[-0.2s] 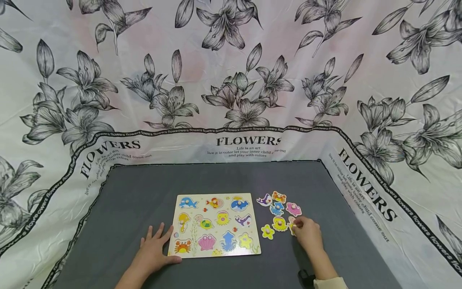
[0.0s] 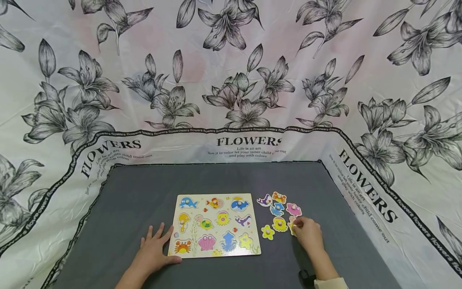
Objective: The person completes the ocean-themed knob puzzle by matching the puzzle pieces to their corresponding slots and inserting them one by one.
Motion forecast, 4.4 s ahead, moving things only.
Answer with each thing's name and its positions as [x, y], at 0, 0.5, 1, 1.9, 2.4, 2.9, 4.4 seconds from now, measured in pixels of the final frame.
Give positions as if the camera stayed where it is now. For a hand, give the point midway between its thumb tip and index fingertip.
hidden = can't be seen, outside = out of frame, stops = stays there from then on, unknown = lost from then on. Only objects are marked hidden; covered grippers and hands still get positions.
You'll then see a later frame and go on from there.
green and yellow turtle puzzle piece: [293, 226] [278, 217] [254, 210] [214, 214] [203, 222] stops
right hand: [297, 224] [281, 215] [256, 209] [217, 212] [207, 221] [206, 222] [247, 206]

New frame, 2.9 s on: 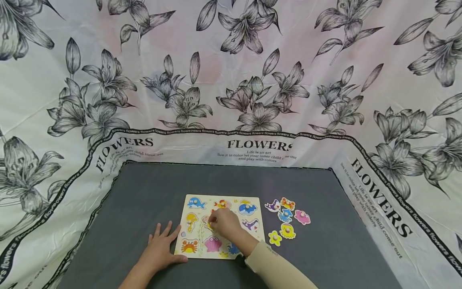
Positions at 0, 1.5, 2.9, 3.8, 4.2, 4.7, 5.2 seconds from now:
round yellow fish puzzle piece: [287, 231] [287, 231] [285, 228] [255, 214] [239, 215] [229, 219] [227, 220]
right hand: [214, 223] [256, 209] [288, 225] [258, 214] [242, 213] [232, 216] [231, 218]

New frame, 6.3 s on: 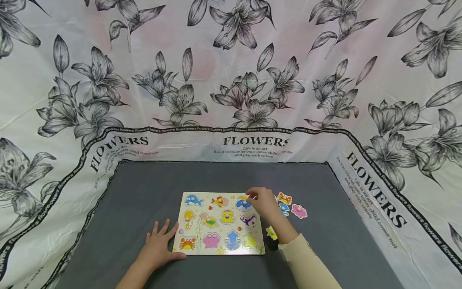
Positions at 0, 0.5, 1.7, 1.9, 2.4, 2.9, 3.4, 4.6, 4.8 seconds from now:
purple whale puzzle piece: [270, 201] [270, 201] [269, 203] [268, 202] [268, 199] [263, 198] [257, 203] [247, 220] [247, 220]
right hand: [250, 197] [265, 191] [274, 202] [274, 201] [272, 198] [268, 197] [261, 203] [251, 221] [250, 221]

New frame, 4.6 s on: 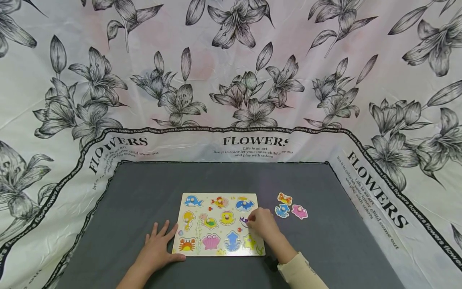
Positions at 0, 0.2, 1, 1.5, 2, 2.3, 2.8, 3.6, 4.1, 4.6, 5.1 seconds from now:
orange crab puzzle piece: [284, 198] [284, 198] [284, 198] [284, 198] [284, 198] [284, 198] [283, 198] [267, 196] [255, 200] [241, 206] [218, 215]
right hand: [250, 221] [250, 222] [254, 213] [279, 196] [288, 196] [288, 198] [287, 197] [271, 195] [257, 199] [242, 207] [222, 216]

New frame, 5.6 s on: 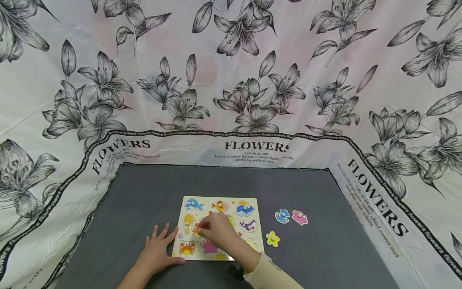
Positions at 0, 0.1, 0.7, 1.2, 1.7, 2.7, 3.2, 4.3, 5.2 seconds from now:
orange crab puzzle piece: [199, 230] [194, 231] [183, 245] [183, 247] [183, 247] [187, 248] stops
right hand: [201, 230] [198, 231] [186, 244] [188, 247] [188, 245] [230, 214] [268, 206] [301, 210] [301, 210]

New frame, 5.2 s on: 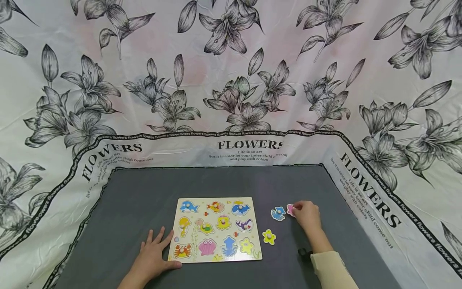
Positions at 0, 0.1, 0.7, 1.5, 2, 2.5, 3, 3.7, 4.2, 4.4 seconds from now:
pink sea creature puzzle piece: [292, 210] [292, 209] [278, 202] [253, 208] [236, 212] [224, 219] [214, 232] [206, 246] stops
right hand: [296, 207] [295, 206] [281, 199] [254, 205] [239, 210] [227, 217] [216, 230] [208, 242] stops

